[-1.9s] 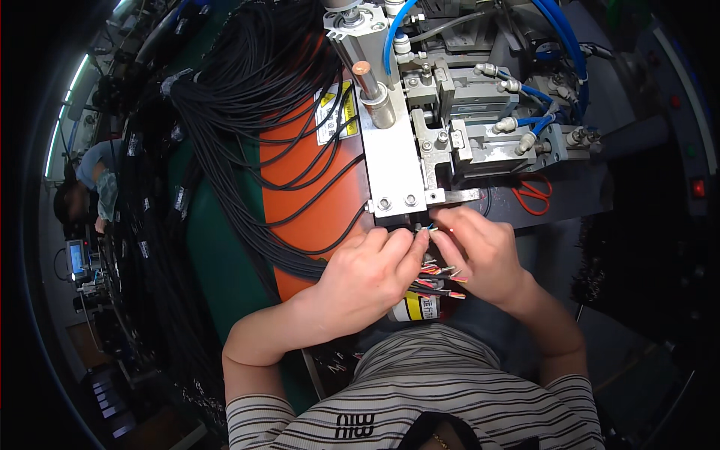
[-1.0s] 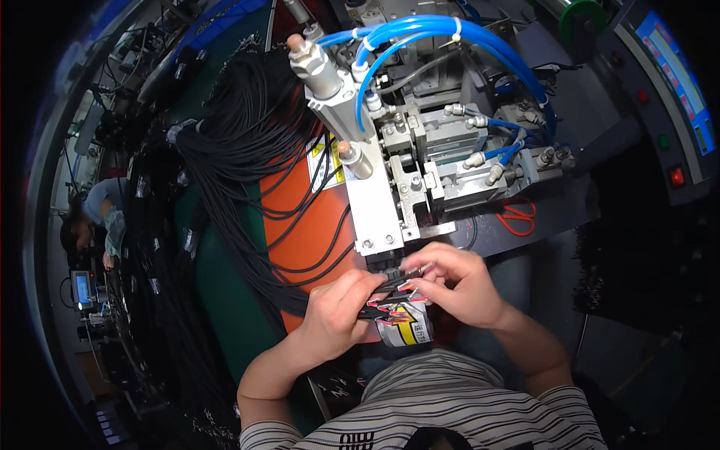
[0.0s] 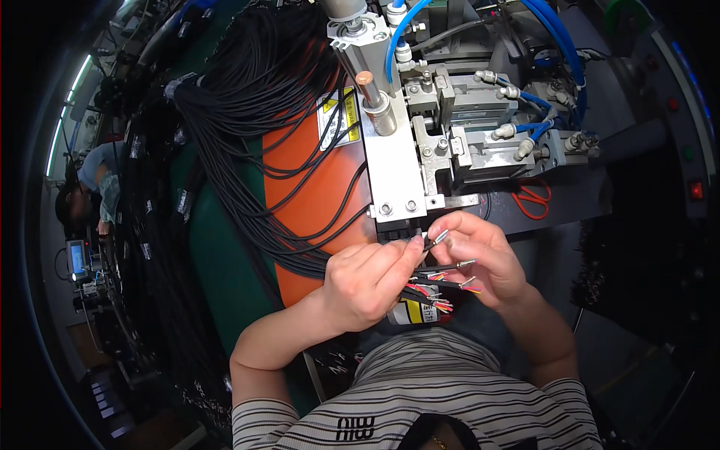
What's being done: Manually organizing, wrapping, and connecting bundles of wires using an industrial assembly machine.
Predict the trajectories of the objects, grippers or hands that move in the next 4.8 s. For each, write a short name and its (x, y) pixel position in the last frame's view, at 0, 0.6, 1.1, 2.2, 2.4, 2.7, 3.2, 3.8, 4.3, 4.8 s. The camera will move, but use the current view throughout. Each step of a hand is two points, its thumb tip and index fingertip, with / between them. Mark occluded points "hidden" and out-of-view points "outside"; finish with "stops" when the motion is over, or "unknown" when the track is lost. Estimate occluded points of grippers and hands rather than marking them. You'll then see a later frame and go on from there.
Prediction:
left hand: (412, 276)/(420, 241) (414, 281)/(428, 247) (416, 272)/(422, 248) (408, 276)/(417, 256) (400, 276)/(419, 238) (393, 279)/(416, 238) (394, 272)/(413, 236) (393, 274)/(414, 237) (394, 277)/(419, 239) (399, 276)/(420, 235)
right hand: (441, 237)/(431, 235) (444, 242)/(435, 240) (429, 255)/(421, 235) (437, 246)/(440, 243) (440, 240)/(446, 240) (439, 241)/(442, 239) (439, 238)/(442, 234) (435, 247)/(442, 237) (440, 246)/(443, 242) (439, 238)/(440, 235)

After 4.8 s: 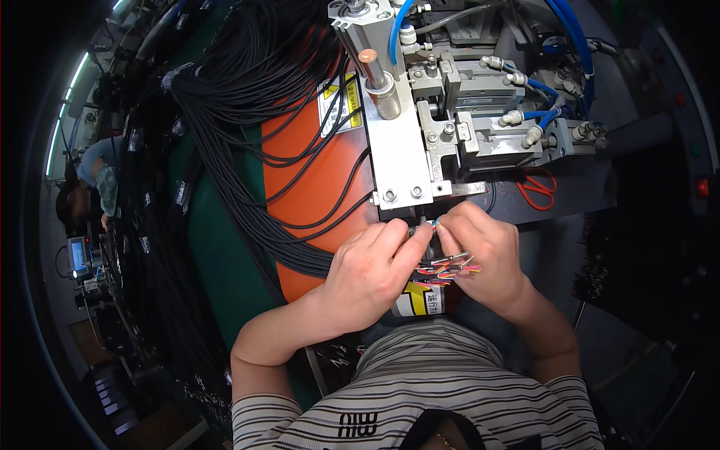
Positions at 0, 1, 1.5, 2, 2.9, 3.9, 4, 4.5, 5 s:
left hand: (402, 268)/(424, 225) (409, 259)/(423, 227) (382, 266)/(399, 227) (405, 268)/(420, 235) (415, 265)/(420, 246) (416, 278)/(418, 256) (411, 280)/(419, 258) (402, 262)/(417, 225) (408, 265)/(426, 233)
right hand: (444, 229)/(445, 225) (444, 227)/(445, 222) (437, 245)/(433, 220) (446, 232)/(437, 230) (445, 240)/(431, 222) (442, 240)/(434, 238) (443, 244)/(434, 245) (441, 234)/(449, 234) (447, 233)/(448, 232)

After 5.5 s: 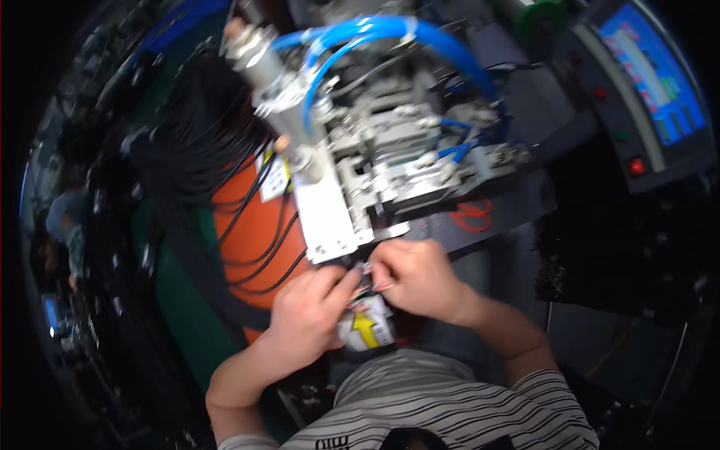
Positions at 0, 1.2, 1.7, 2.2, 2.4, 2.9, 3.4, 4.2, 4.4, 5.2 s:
bundle of black cables: (205, 272) (205, 285) (201, 280) (203, 284) (206, 285) (208, 288) stops
left hand: (341, 303)/(351, 274) (350, 303)/(347, 282) (345, 315)/(352, 287) (362, 313)/(358, 288) (361, 311)/(352, 295) (362, 304)/(357, 286) (364, 305)/(358, 289) (364, 309)/(361, 291) (357, 308)/(360, 284) (353, 308)/(365, 273)
right hand: (376, 266)/(377, 262) (369, 292)/(359, 276) (374, 277)/(365, 275) (374, 295)/(362, 275) (372, 297)/(353, 273) (377, 284)/(362, 276) (378, 281)/(364, 276) (381, 281)/(375, 275) (382, 279)/(383, 277) (380, 273)/(380, 267)

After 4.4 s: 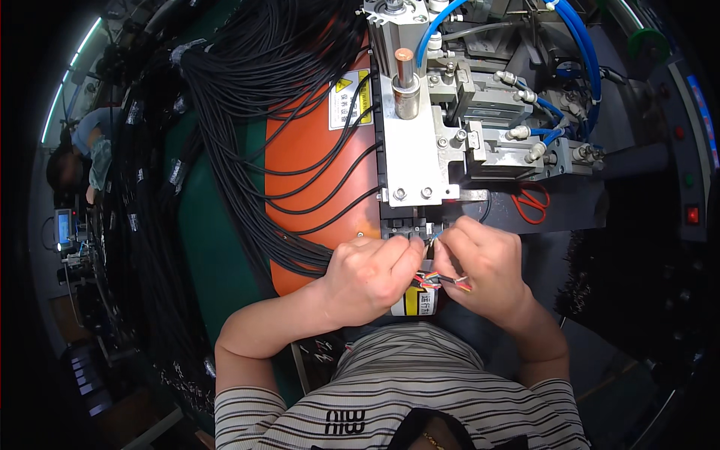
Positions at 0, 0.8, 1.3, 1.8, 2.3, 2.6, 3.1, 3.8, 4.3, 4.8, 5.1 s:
left hand: (404, 267)/(417, 242) (402, 267)/(427, 231) (399, 259)/(421, 226) (366, 258)/(383, 228) (398, 256)/(405, 239) (405, 251)/(413, 234) (419, 262)/(417, 241) (412, 264)/(418, 243) (402, 260)/(416, 235) (399, 259)/(419, 228) (405, 263)/(432, 229)
right hand: (441, 242)/(444, 240) (440, 235)/(441, 229) (441, 224)/(442, 222) (425, 251)/(423, 229) (429, 244)/(421, 229) (439, 233)/(429, 225) (429, 250)/(430, 219) (441, 238)/(427, 231) (439, 238)/(446, 236) (441, 235)/(444, 233) (445, 232)/(445, 229)

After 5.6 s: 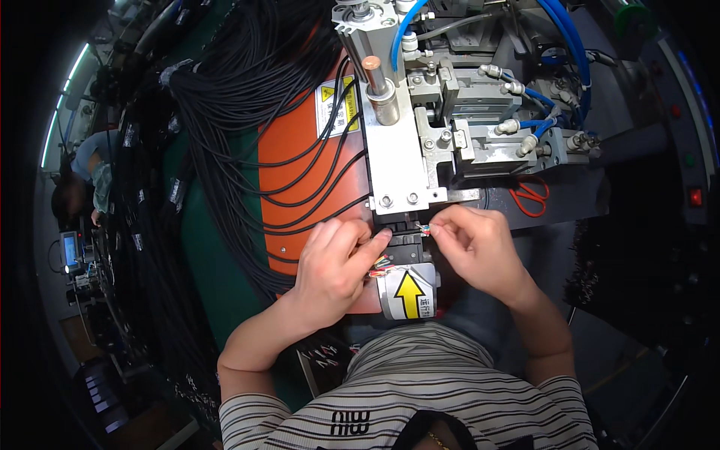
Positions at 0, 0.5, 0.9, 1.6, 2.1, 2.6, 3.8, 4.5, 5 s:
left hand: (370, 255)/(390, 227) (385, 271)/(387, 228) (401, 257)/(405, 236) (413, 263)/(420, 243) (409, 264)/(412, 248) (415, 258)/(411, 270) (414, 270)/(405, 261) (395, 268)/(420, 230) (406, 265)/(428, 231)
right hand: (437, 230)/(441, 224) (420, 250)/(414, 239) (436, 240)/(422, 234) (428, 247)/(418, 231) (440, 241)/(422, 225) (437, 244)/(422, 234) (434, 240)/(432, 236) (439, 235)/(441, 232) (442, 230)/(442, 226)

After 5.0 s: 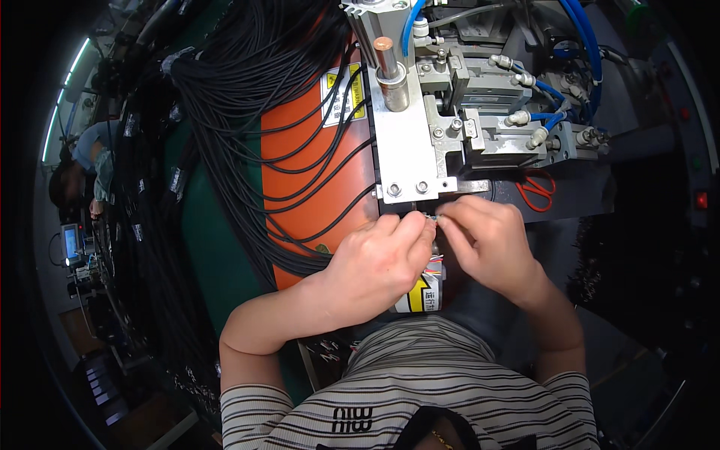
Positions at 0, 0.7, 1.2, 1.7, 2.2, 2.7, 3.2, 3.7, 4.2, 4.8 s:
left hand: (409, 258)/(433, 223) (390, 259)/(399, 209) (397, 256)/(406, 235) (405, 261)/(419, 230) (419, 251)/(418, 238) (422, 263)/(422, 240) (410, 265)/(422, 237) (405, 264)/(425, 225) (404, 256)/(424, 223) (374, 250)/(389, 227)
right hand: (447, 222)/(447, 218) (406, 263)/(395, 245) (429, 247)/(420, 229) (444, 231)/(433, 228) (441, 241)/(434, 215) (445, 236)/(429, 227) (443, 236)/(444, 230) (444, 227)/(445, 222) (442, 220)/(445, 217) (421, 254)/(415, 235)

